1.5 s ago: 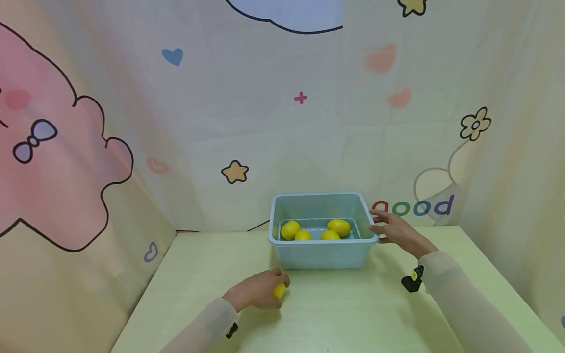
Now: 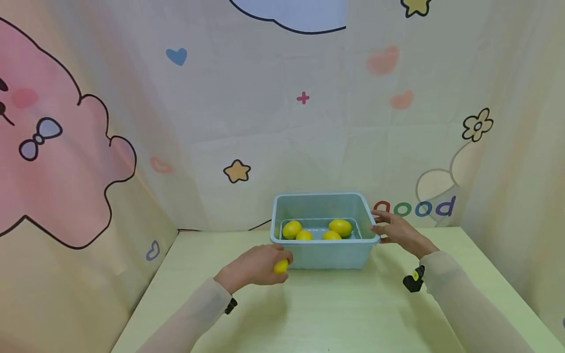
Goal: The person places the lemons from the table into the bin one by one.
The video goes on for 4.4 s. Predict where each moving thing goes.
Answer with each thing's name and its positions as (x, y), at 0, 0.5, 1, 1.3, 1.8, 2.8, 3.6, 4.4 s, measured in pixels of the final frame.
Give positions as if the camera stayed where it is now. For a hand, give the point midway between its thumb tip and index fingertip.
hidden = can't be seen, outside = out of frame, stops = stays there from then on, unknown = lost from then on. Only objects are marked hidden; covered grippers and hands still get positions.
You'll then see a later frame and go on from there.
yellow lemon: (280, 266) (279, 256) (284, 240) (287, 232) (291, 220) (300, 211) (304, 198) (297, 195)
left hand: (291, 265) (290, 254) (296, 238) (298, 232) (301, 219) (310, 213) (314, 200) (310, 198)

